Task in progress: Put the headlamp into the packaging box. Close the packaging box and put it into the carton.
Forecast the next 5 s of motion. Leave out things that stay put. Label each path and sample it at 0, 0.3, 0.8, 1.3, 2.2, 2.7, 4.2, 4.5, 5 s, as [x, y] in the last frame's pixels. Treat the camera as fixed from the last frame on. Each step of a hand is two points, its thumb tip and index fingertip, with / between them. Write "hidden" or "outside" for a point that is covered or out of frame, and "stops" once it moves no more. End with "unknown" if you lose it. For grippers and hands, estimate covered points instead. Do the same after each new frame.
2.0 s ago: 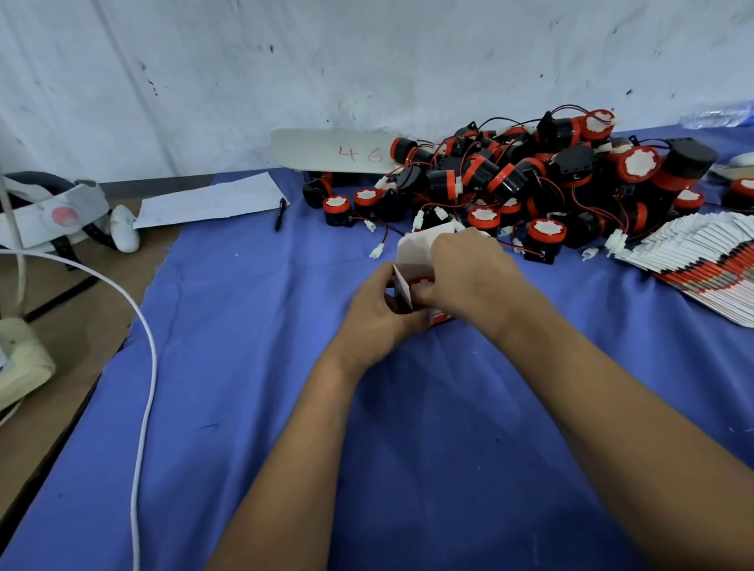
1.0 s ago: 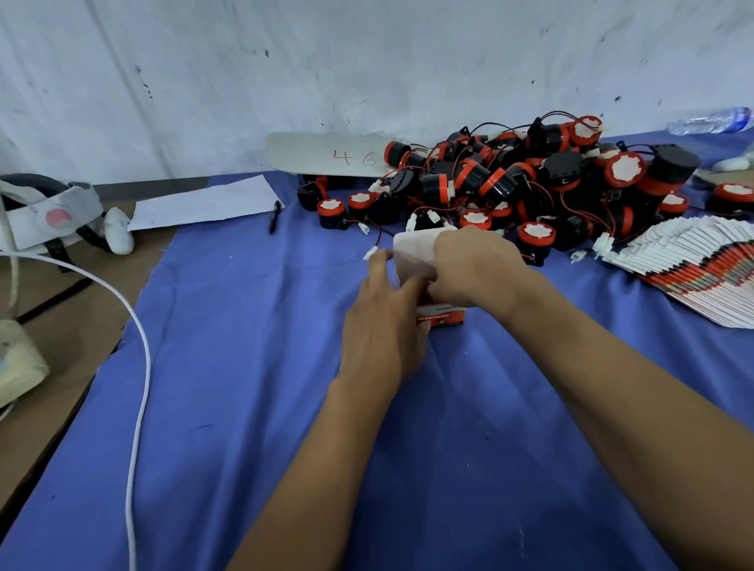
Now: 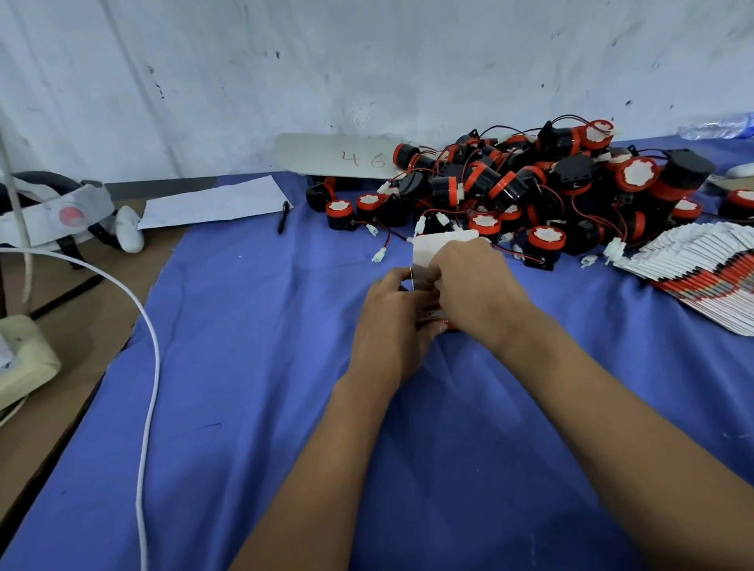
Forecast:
red and white packaging box: [438, 292] [439, 290] [440, 291] [445, 297] [445, 290] [444, 290] [453, 293] stops
left hand: [439, 319]/[441, 300] [442, 323]/[446, 295] [431, 324]/[448, 303] [430, 322]/[450, 300] [423, 325]/[397, 300] [430, 327]/[393, 305] [430, 322]/[440, 282] [442, 313]/[441, 288] [438, 314]/[435, 291]
right hand: [450, 275]/[440, 288] [446, 262]/[440, 270] [443, 287]/[429, 293] [440, 274]/[422, 279] [440, 283]/[433, 298] [442, 305]/[435, 301] [463, 272]/[461, 273] [506, 263]/[501, 263] [469, 290]/[482, 268]

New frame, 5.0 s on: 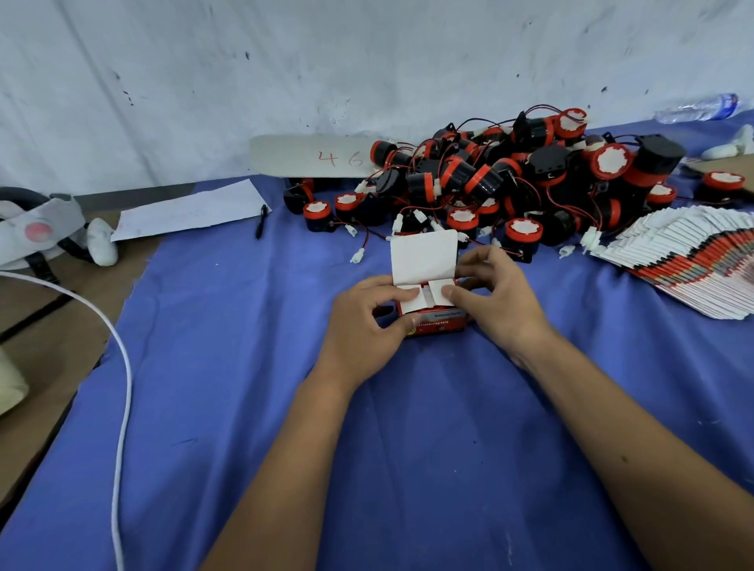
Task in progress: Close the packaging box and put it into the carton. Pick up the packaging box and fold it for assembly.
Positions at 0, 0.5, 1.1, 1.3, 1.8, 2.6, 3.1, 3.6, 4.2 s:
red and white packaging box: [429, 297] [430, 308] [428, 311] [428, 313] [424, 312] [426, 308] [423, 306] outside hidden
left hand: [415, 314]/[411, 291] [415, 315]/[416, 292] [410, 318]/[399, 290] [406, 309]/[410, 291] [401, 303]/[407, 286] [411, 322]/[406, 316] [416, 320]/[416, 313] outside unknown
right hand: [445, 287]/[457, 264] [434, 297]/[427, 285] [429, 313]/[424, 288] [431, 313]/[424, 290] [440, 303]/[418, 285] [449, 323]/[441, 312] [441, 320]/[431, 302] outside unknown

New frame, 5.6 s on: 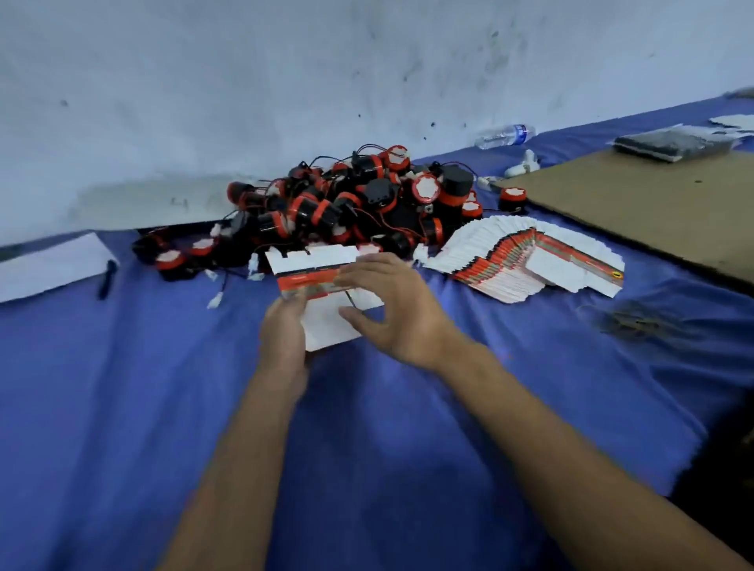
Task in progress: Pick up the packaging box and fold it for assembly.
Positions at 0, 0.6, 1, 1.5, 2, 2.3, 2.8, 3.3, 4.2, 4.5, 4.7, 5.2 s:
red and white packaging box: [328, 294] [304, 288] [275, 300] [254, 310] [249, 317] [254, 314] [264, 311] [260, 314] [256, 308] [245, 302] [224, 319] [253, 317]
left hand: [307, 292]/[326, 285] [245, 362]/[275, 298] [244, 326]/[268, 304] [232, 329]/[249, 302] [216, 343]/[233, 313] [234, 354]/[240, 329] [262, 340]/[231, 303] [247, 346]/[244, 319] [216, 353]/[217, 290] [201, 344]/[205, 289] [193, 350]/[168, 299] [246, 353]/[237, 302]
right hand: [346, 310]/[341, 285] [290, 284]/[284, 290] [265, 319]/[277, 266] [239, 327]/[248, 290] [240, 366]/[242, 302] [238, 363]/[252, 297] [254, 362]/[267, 274] [222, 362]/[256, 324] [236, 328]/[268, 276] [253, 294]/[262, 288] [257, 347]/[270, 276] [233, 362]/[261, 274]

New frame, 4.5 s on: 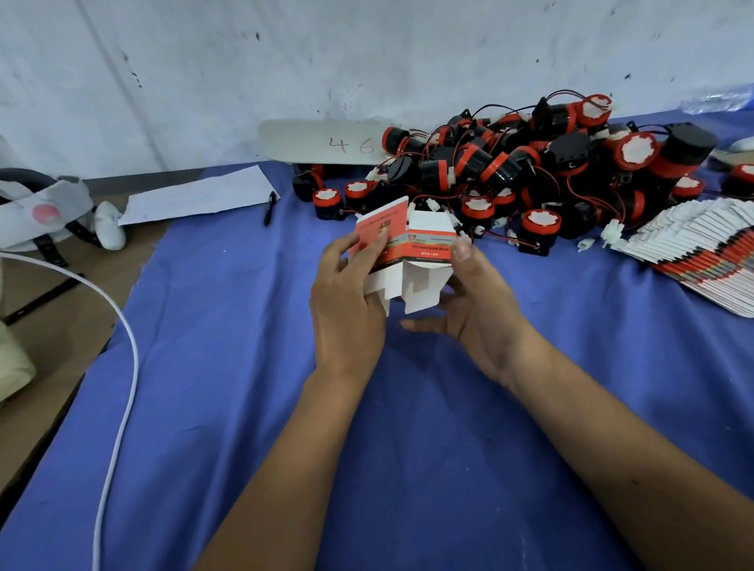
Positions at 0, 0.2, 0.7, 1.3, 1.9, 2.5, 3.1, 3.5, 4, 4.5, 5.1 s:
red and white packaging box: [405, 251] [381, 265] [413, 268] [419, 282] [433, 292] [420, 289] [406, 278] [416, 276] [408, 273] [420, 257] [413, 276]
left hand: [361, 286]/[376, 230] [352, 290]/[340, 234] [407, 303]/[415, 248] [397, 294]/[401, 240] [409, 286]/[421, 247] [397, 264]/[413, 245] [381, 282]/[403, 254] [394, 246]/[410, 234] [385, 261]/[386, 240] [397, 261]/[389, 223] [409, 260]/[407, 237]
right hand: [443, 241]/[429, 239] [415, 300]/[440, 227] [399, 310]/[436, 222] [409, 315]/[431, 218] [423, 293]/[437, 225] [430, 280]/[438, 227] [412, 310]/[415, 237] [417, 301]/[423, 235] [416, 291]/[425, 244] [438, 270]/[447, 218] [431, 272]/[428, 252]

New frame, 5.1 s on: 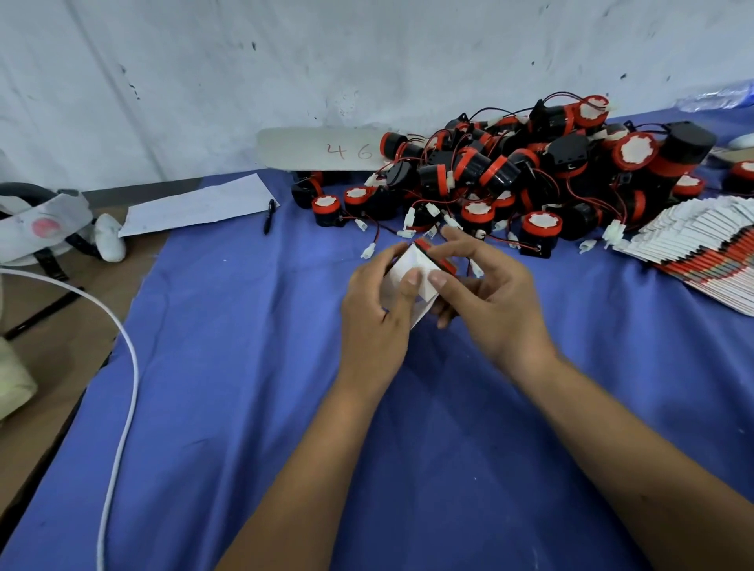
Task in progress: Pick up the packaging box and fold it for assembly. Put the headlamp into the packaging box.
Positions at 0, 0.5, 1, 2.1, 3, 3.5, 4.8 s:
red and white packaging box: [415, 283] [409, 285] [442, 273] [436, 290] [463, 259] [432, 280] [391, 289]
black and red headlamp: [540, 233] [540, 233] [540, 233] [540, 233] [540, 233] [540, 233] [465, 300]
left hand: [411, 266]/[408, 243] [416, 258]/[396, 256] [412, 288]/[423, 236] [456, 315]/[425, 249] [450, 323]/[428, 257] [427, 292]/[412, 270] [370, 302]/[352, 279]
right hand: [433, 278]/[430, 258] [408, 305]/[413, 246] [439, 269]/[449, 226] [446, 288]/[448, 245] [452, 297]/[436, 243] [461, 287]/[430, 238] [471, 328]/[434, 280]

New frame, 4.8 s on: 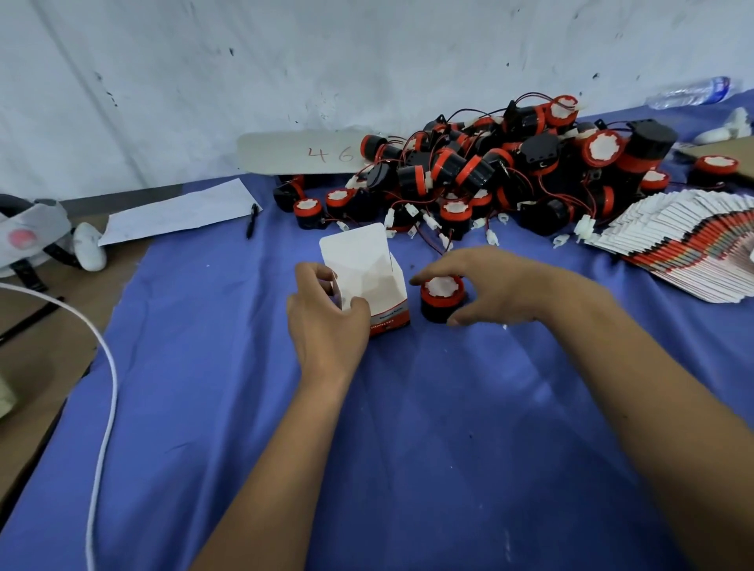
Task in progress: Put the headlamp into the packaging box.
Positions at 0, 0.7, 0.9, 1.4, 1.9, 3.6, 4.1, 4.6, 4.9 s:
red and white packaging box: [370, 288] [378, 292] [377, 298] [380, 291] [384, 289] [390, 289] [389, 291] [391, 290] [400, 288]
black and red headlamp: [442, 297] [378, 275] [373, 280] [376, 298] [379, 298] [385, 298] [388, 296] stops
left hand: [350, 302]/[331, 280] [354, 278]/[345, 279] [348, 270]/[345, 280] [362, 280]/[347, 276] [375, 281]/[350, 276] [383, 285]/[360, 275] [381, 284]/[361, 278] [382, 285]/[361, 276] [388, 283]/[362, 276]
right hand: [449, 324]/[412, 278] [365, 306]/[372, 256] [366, 305]/[381, 257] [377, 279]/[390, 293] [394, 267]/[400, 275] [404, 247]/[402, 251] unknown

